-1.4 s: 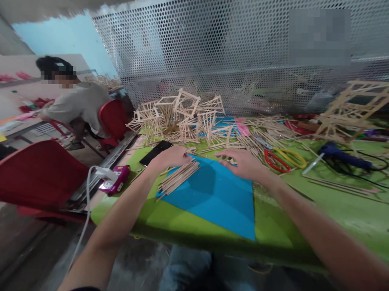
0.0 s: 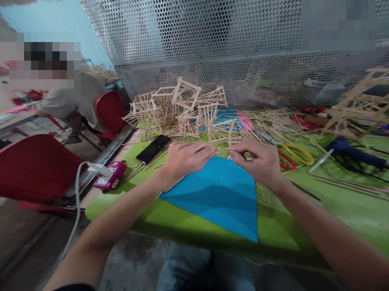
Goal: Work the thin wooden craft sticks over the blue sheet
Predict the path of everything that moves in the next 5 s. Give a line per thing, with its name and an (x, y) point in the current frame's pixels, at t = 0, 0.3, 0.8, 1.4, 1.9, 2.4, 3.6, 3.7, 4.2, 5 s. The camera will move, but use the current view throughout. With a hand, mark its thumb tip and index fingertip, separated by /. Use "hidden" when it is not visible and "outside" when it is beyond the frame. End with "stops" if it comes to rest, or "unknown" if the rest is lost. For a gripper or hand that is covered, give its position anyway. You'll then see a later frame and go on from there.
thin wooden craft stick: (224, 149) (223, 150) (223, 149) (230, 131) (217, 146) (208, 154) (221, 140) stops
left hand: (213, 153)/(212, 150) (215, 155)/(214, 152) (214, 153)/(216, 149) (216, 149)/(216, 148) (217, 147)/(219, 149) (219, 147)/(220, 151) (209, 146)/(211, 142) (209, 145)/(210, 143) (211, 151)/(215, 147) (207, 147)/(211, 145)
right hand: (232, 152)/(226, 153) (231, 153)/(228, 154) (228, 152)/(228, 153) (248, 134)/(245, 138) (244, 139)/(240, 143) (238, 145)/(235, 147) (236, 144)/(236, 143) (235, 145)/(233, 143) (228, 151)/(223, 149) (234, 147)/(229, 146)

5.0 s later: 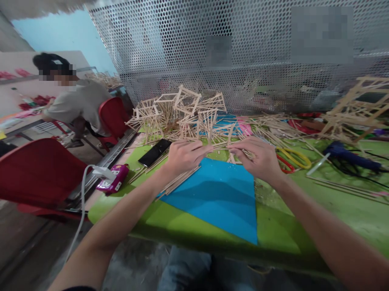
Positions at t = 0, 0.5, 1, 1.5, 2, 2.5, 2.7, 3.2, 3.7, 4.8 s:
thin wooden craft stick: (221, 146) (221, 146) (221, 150) (221, 148) (221, 150) (220, 148) (221, 149) (221, 150) (222, 152) (218, 154)
left hand: (207, 151)/(210, 149) (208, 152)/(211, 149) (209, 155)/(212, 152) (210, 152)/(211, 151) (211, 155)/(212, 153) (210, 152)/(212, 151) (210, 154)/(212, 152) (210, 154)/(212, 151) (211, 156)/(214, 153) (215, 160)/(211, 156)
right hand: (233, 151)/(228, 150) (235, 149)/(229, 151) (233, 152)/(232, 154) (234, 152)/(228, 153) (233, 152)/(230, 152) (235, 152)/(225, 151) (233, 152)/(228, 151) (233, 151)/(225, 152) (229, 154)/(227, 153) (225, 159)/(216, 156)

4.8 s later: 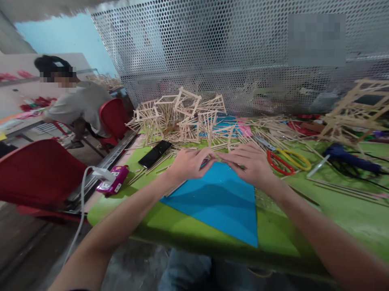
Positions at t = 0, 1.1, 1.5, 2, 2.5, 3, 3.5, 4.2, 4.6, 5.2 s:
left hand: (215, 161)/(211, 158) (207, 154)/(208, 152) (207, 158)/(209, 155) (207, 157)/(210, 154) (207, 157)/(211, 154) (206, 159)/(212, 156) (205, 157)/(210, 154) (206, 158)/(208, 155) stops
right hand: (224, 161)/(215, 158) (233, 155)/(228, 155) (230, 158)/(222, 157) (232, 158)/(229, 159) (234, 158)/(231, 161) (233, 160)/(230, 163) (234, 160)/(226, 161) (231, 161)/(225, 159) (232, 160)/(233, 162) (234, 158)/(236, 161)

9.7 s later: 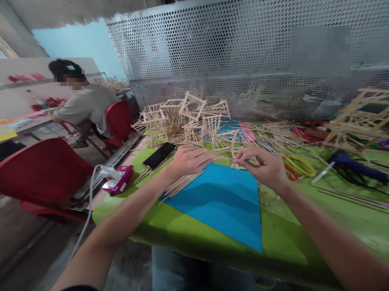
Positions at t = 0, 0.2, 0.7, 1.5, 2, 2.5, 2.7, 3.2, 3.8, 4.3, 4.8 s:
left hand: (213, 160)/(213, 158) (213, 159)/(214, 156) (214, 157)/(219, 155) (214, 162)/(223, 158) stops
right hand: (236, 161)/(238, 162) (239, 162)/(245, 164) (239, 164)/(235, 165) (238, 170)/(237, 172) (240, 171)/(238, 173) (238, 170)/(238, 175) (238, 170)/(240, 175) (238, 170)/(238, 173) (238, 168)/(234, 170) stops

